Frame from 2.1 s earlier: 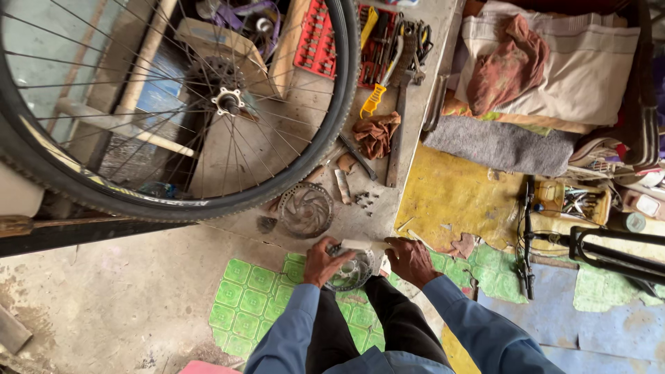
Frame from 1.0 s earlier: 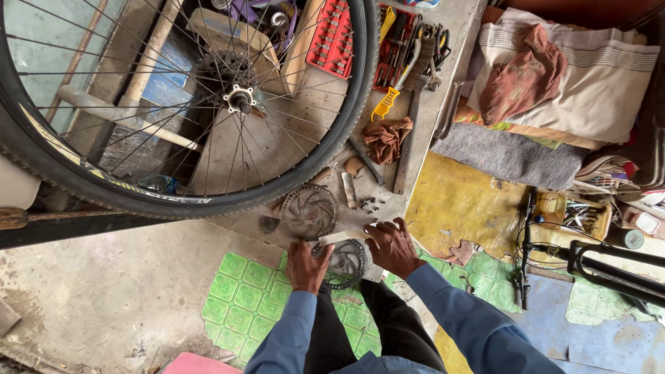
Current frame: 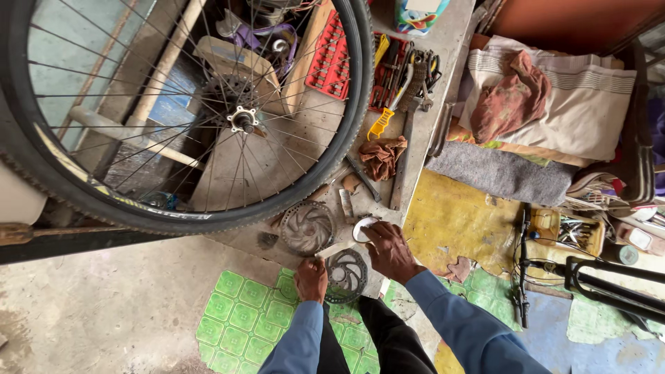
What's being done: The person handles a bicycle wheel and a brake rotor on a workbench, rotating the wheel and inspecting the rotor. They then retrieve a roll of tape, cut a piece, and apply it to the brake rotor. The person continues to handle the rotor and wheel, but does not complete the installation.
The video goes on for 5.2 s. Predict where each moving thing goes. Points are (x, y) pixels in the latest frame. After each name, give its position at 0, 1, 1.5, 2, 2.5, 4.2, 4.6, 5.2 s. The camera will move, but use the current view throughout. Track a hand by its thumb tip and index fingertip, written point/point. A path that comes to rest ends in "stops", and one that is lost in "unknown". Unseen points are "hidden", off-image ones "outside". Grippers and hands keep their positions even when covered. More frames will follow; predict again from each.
left hand: (327, 240)/(322, 253) (329, 275)/(294, 263) (406, 293)/(372, 248) outside outside outside outside outside
right hand: (359, 240)/(351, 219) (433, 306)/(435, 282) (512, 333)/(524, 323) outside outside outside outside outside

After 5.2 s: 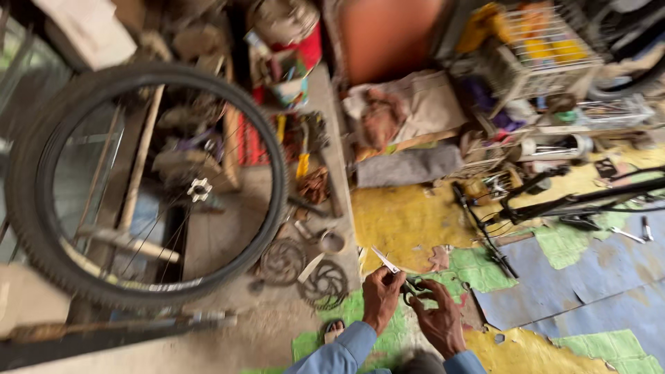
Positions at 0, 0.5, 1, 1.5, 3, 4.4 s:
dark metal brake rotor with tape strip: (323, 285) (323, 285) (323, 285) (322, 283) (313, 290) (298, 295)
black-handled scissors: (399, 274) (365, 277) (360, 262) (347, 259) (328, 253) (317, 264)
left hand: (409, 266)/(404, 274) (343, 263)/(332, 271) (306, 260)/(300, 272) (294, 245)/(299, 253) (293, 250)/(297, 257) (281, 259)/(287, 269)
right hand: (409, 292)/(419, 274) (364, 291)/(373, 285) (352, 275)/(364, 270) (341, 272)/(353, 269) (331, 265)/(339, 266) (316, 272)/(323, 269)

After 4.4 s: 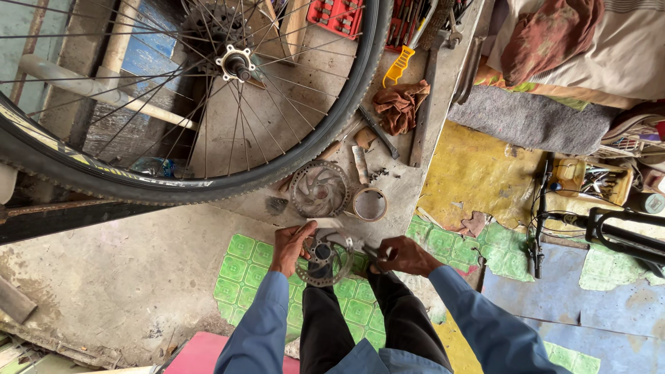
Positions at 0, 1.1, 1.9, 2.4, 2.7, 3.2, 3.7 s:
dark metal brake rotor with tape strip: (324, 256) (324, 235) (339, 228) stops
roll of masking tape: (369, 204) (366, 202) (376, 224) (368, 236) (371, 241) (379, 246) (375, 248)
black-handled scissors: (369, 251) (401, 197) stops
left hand: (321, 212)/(323, 223) (312, 210)/(309, 216) (332, 214)/(330, 213) (340, 221)/(350, 226) (348, 226)/(348, 227) (352, 223)/(350, 225) (350, 229)/(335, 216)
right hand: (362, 260)/(371, 255) (366, 217)/(359, 208) (372, 236)/(372, 228) (367, 245)/(364, 237) (369, 247)/(371, 239) (368, 244)/(381, 250) (379, 244)/(374, 256)

